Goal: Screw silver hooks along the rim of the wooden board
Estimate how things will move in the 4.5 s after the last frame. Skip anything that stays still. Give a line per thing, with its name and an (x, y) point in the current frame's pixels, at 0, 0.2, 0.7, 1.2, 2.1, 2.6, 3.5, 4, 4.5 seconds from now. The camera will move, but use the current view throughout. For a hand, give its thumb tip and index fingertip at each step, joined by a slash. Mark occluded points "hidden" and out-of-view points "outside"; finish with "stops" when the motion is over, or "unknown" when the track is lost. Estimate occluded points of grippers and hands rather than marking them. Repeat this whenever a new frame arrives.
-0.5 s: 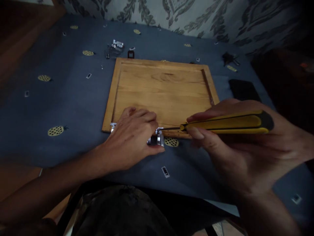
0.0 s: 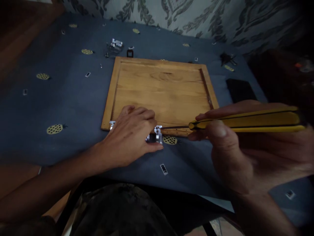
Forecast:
yellow and black screwdriver: (233, 122) (228, 121) (221, 125) (211, 126) (208, 124) (209, 123) (220, 119) (217, 108) (207, 133)
right hand: (201, 121)/(206, 120) (193, 119)/(199, 118) (184, 123)/(192, 120) (177, 143)/(182, 123) (181, 128)/(186, 117) (176, 124)/(184, 118) (192, 116)/(194, 116) (192, 105)/(195, 118) (173, 133)/(175, 133)

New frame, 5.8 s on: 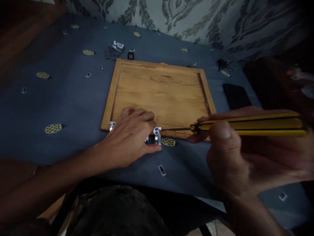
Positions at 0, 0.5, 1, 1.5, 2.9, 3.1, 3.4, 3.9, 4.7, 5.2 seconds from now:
yellow and black screwdriver: (236, 125) (219, 124) (209, 119) (209, 120) (201, 120) (200, 119) (237, 117) (213, 121) (208, 126) (204, 126)
right hand: (201, 122)/(207, 123) (189, 119)/(193, 124) (181, 121)/(185, 118) (181, 121)/(184, 118) (176, 122)/(181, 124) (185, 120)/(189, 123) (205, 117)/(211, 118) (191, 121)/(188, 120) (181, 131)/(186, 126) (174, 124)/(183, 128)

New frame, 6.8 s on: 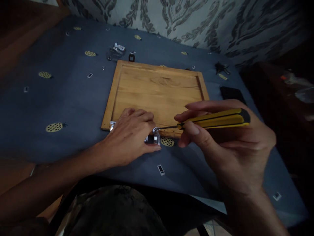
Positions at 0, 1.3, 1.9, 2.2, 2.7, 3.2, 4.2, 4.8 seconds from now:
yellow and black screwdriver: (204, 121) hidden (208, 123) (206, 124) (199, 125) (201, 125) (205, 126) (199, 125)

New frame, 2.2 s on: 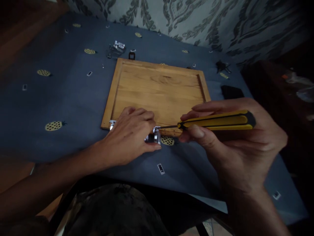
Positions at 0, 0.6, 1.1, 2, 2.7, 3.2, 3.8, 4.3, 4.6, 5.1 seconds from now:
yellow and black screwdriver: (208, 123) (200, 124) (202, 124) (206, 125) (200, 123) (206, 122) (214, 121) (206, 121) (208, 124) (201, 120)
right hand: (180, 124)/(192, 113) (176, 122)/(179, 124) unknown

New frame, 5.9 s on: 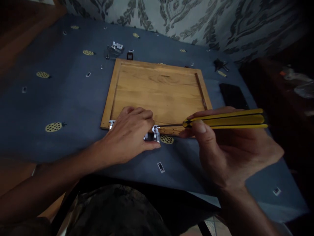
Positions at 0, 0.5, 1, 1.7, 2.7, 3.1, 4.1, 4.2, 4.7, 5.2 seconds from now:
yellow and black screwdriver: (213, 121) (204, 120) (202, 116) (202, 122) (204, 119) (202, 121) (204, 121) (203, 120) (200, 123) (223, 127)
right hand: (187, 120)/(186, 133) (175, 122)/(182, 121) (175, 121)/(176, 129) (179, 119)/(184, 128) (178, 119)/(183, 120) (171, 118)/(180, 128) (183, 121)/(180, 124) (181, 121)/(180, 123) (175, 117)/(177, 120) (221, 117)/(205, 120)

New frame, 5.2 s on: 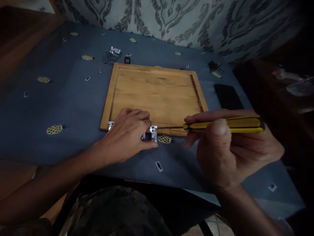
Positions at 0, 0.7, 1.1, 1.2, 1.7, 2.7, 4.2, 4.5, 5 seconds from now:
yellow and black screwdriver: (211, 125) (195, 120) (194, 117) (191, 117) (230, 112) hidden (189, 115) (182, 120) (187, 116)
left hand: (155, 141)/(146, 135) (156, 142)/(147, 135) (155, 142)/(147, 135) (155, 143)/(147, 135) (155, 144)/(147, 135) (156, 142)/(147, 135) (106, 128)/(110, 124) (88, 152)/(94, 139) (143, 142)/(137, 124)
right hand: (208, 116)/(195, 119) (183, 115)/(179, 119) (180, 113)/(175, 119) (178, 115)/(174, 122) (224, 103)/(203, 115) unknown

